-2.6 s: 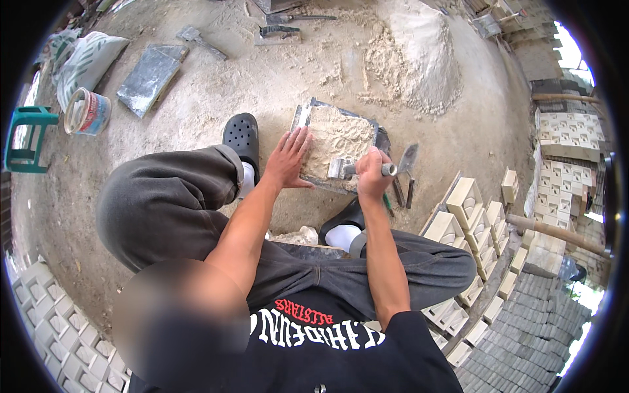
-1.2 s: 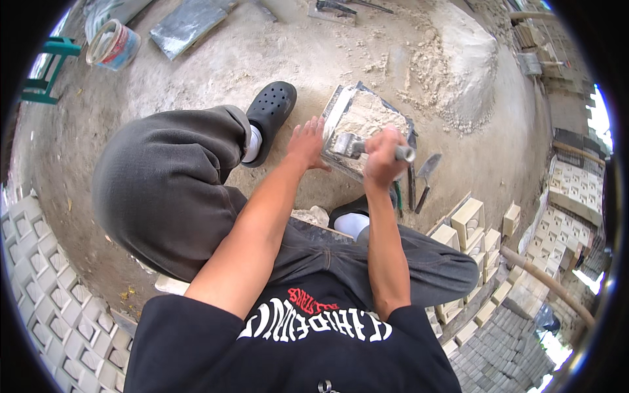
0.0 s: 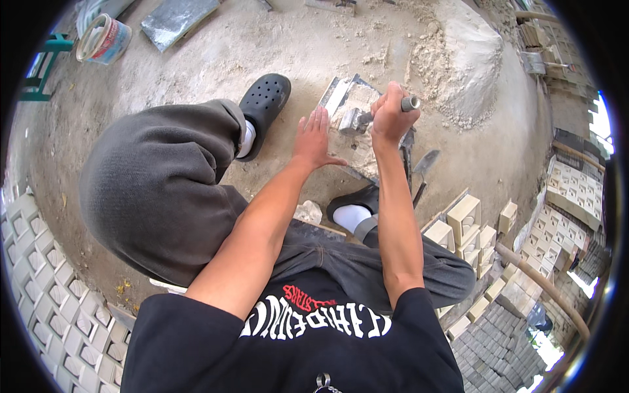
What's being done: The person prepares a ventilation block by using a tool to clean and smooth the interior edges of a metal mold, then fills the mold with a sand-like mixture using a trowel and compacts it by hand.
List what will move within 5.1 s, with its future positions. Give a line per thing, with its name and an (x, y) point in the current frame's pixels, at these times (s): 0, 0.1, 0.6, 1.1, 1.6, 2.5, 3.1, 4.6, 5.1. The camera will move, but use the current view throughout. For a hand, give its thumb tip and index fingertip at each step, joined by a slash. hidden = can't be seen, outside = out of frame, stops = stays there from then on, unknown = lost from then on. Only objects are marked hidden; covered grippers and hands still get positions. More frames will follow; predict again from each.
metal tamping hammer: (366, 117) (369, 115) (371, 113) (394, 126) (392, 134) (403, 140) (406, 126) (387, 100) (390, 95)
left hand: (344, 165)/(324, 108) (342, 163)/(321, 107) (349, 161)/(328, 106) (359, 155)/(347, 106) unknown
right hand: (396, 87)/(386, 106) (405, 87)/(393, 105) (400, 84)/(388, 101) (426, 104)/(415, 124) (428, 122)/(417, 141) (435, 125)/(422, 141) (439, 109)/(429, 127) (417, 79)/(409, 96) (412, 73)/(406, 89)

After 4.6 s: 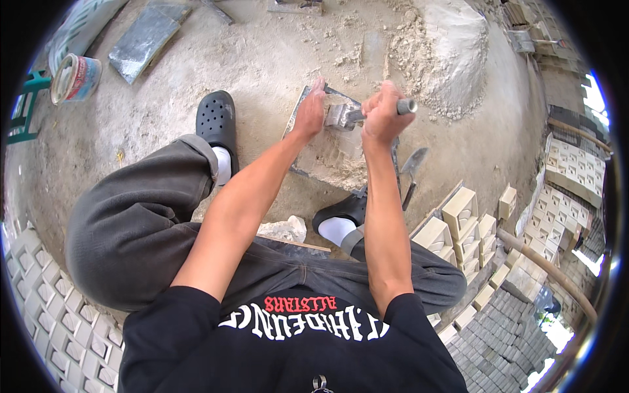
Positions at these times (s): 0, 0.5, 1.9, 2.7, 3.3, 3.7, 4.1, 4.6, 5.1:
metal tamping hammer: (355, 115) (359, 109) (386, 152) (358, 124) (348, 121) (344, 121) (388, 139) (353, 116) (351, 104)
left hand: (321, 91)/(321, 80) (315, 84)/(326, 80) (305, 93)/(306, 82) (346, 139)/(328, 93) (305, 105)/(317, 87) (319, 117)/(326, 88) (352, 136)/(343, 96) (308, 90)/(317, 79) (303, 87)/(319, 81)
right hand: (388, 86)/(379, 107) (383, 79)/(375, 100) (436, 139)/(421, 164) (399, 98)/(388, 119) (378, 92)/(367, 113) (372, 89)/(359, 110) (429, 118)/(416, 139) (387, 82)/(373, 100) (379, 68)/(369, 88)

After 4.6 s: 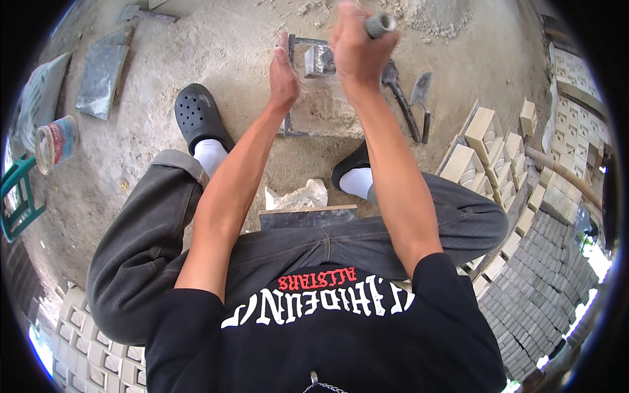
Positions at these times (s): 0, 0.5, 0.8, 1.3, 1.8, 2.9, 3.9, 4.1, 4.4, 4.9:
metal tamping hammer: (330, 57) (323, 44) (318, 44) (324, 40) (319, 57) (364, 92) (364, 60) (348, 51) (345, 47) (370, 52)
right hand: (355, 8)/(346, 32) outside/(337, 20) outside/(330, 19) outside/(330, 16) (337, 11)/(336, 39) (386, 52)/(378, 78) (390, 22)/(382, 48) (378, 11)/(371, 34) (371, 3)/(367, 26) (404, 15)/(402, 41)

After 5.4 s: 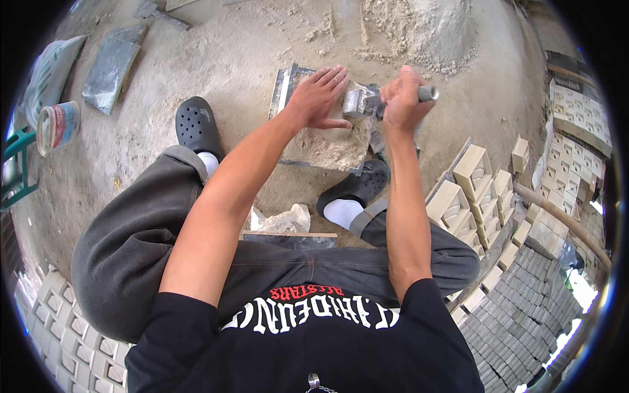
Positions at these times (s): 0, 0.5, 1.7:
metal tamping hammer: (374, 101) (384, 99) (388, 124)
left hand: (349, 124)/(344, 73) (333, 133)/(338, 90) (348, 158)/(343, 106)
right hand: (410, 68)/(404, 93) (424, 71)/(416, 94) (422, 100)/(415, 125)

